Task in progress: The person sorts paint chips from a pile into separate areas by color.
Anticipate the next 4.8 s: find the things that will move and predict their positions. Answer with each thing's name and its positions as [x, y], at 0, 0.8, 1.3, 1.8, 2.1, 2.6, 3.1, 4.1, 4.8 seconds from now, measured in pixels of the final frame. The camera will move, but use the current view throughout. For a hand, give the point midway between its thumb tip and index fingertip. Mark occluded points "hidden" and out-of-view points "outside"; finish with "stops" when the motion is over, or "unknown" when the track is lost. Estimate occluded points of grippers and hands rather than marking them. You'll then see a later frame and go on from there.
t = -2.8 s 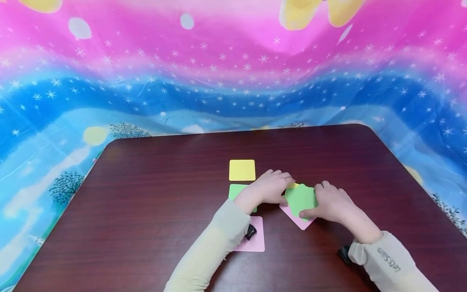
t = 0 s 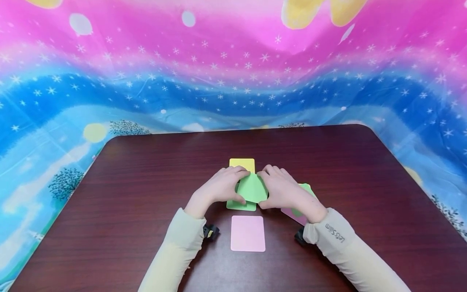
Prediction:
green paint chip: [252, 188] [243, 194] stops
green paint chip: [306, 191] [306, 191] [306, 191] [306, 191] [300, 201] [305, 202] [303, 201] [301, 200] [286, 192]
left hand: [251, 188] [242, 197] [244, 198] [264, 197] [278, 199] [292, 207] [293, 208] [294, 205] [279, 196]
right hand: [261, 191] [252, 200] [261, 197] [284, 197] [297, 200] [310, 202] [309, 201] [309, 201] [295, 192]

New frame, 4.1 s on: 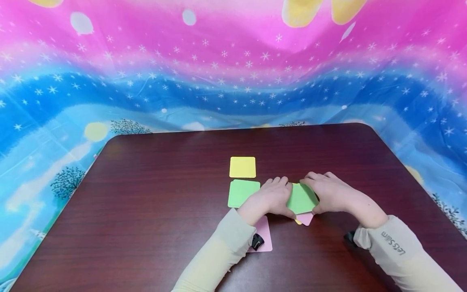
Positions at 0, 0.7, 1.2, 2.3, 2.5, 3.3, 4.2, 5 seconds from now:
green paint chip: [302, 199] [286, 191] [261, 191] [242, 194] [243, 194] [241, 188] stops
pink paint chip: [304, 217] [304, 217] [304, 217] [304, 217] [304, 217] [304, 217] [296, 204] [299, 203]
left hand: [295, 204] [280, 195] [261, 192] [241, 195] [240, 197] [247, 197] [281, 203] [292, 204]
right hand: [309, 199] [296, 191] [275, 191] [254, 198] [254, 200] [270, 194] [304, 202] [309, 211]

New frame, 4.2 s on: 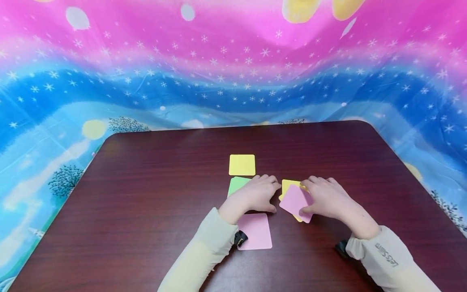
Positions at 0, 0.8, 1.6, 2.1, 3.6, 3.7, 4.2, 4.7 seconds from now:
pink paint chip: [297, 203] [299, 202] [298, 205] [297, 205] [268, 207] [266, 208] [259, 218] [254, 229]
left hand: [281, 201] [292, 202] [292, 203] [292, 204] [263, 207] [260, 209] [253, 219] [249, 231]
right hand: [304, 200] [309, 209] [306, 207] [305, 207] [278, 209] [275, 211] [269, 220] [264, 231]

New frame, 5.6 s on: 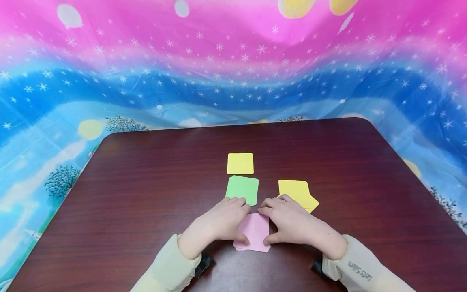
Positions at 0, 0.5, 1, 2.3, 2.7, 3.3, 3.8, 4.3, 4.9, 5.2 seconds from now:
yellow paint chip: [294, 192] [294, 192] [292, 195] [293, 194] [287, 190] [271, 180] [257, 172] [251, 167] [246, 162] [242, 161]
left hand: [249, 229] [270, 208] [283, 198] [288, 194] [282, 189] [266, 178] [253, 171] [246, 166] [240, 162] [237, 163]
right hand: [265, 228] [286, 208] [299, 196] [302, 195] [297, 192] [281, 181] [273, 174] [265, 169] [260, 163] [256, 162]

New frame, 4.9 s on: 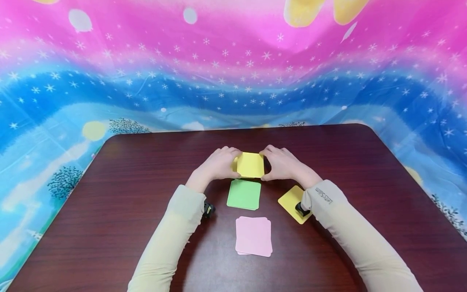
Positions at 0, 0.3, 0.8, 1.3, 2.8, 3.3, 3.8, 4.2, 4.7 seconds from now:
yellow paint chip: [293, 204] [293, 204] [293, 204] [293, 204] [293, 204] [293, 204] [306, 204] stops
left hand: [243, 166] [240, 166] [238, 168] [238, 169] [274, 182] [287, 192] [292, 199] [292, 202] [291, 203]
right hand: [263, 167] [258, 166] [255, 169] [255, 170] [291, 180] [300, 190] [310, 202] [308, 207] [304, 207]

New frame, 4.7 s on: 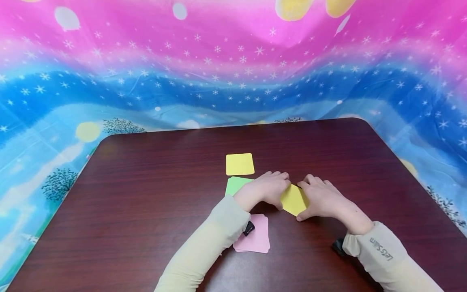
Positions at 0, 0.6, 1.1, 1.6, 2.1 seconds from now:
yellow paint chip: [294, 200] [293, 195] [281, 183] [263, 172] [252, 164]
left hand: [287, 199] [287, 194] [276, 181] [258, 172] [247, 163]
right hand: [301, 203] [302, 201] [290, 186] [273, 174] [265, 165]

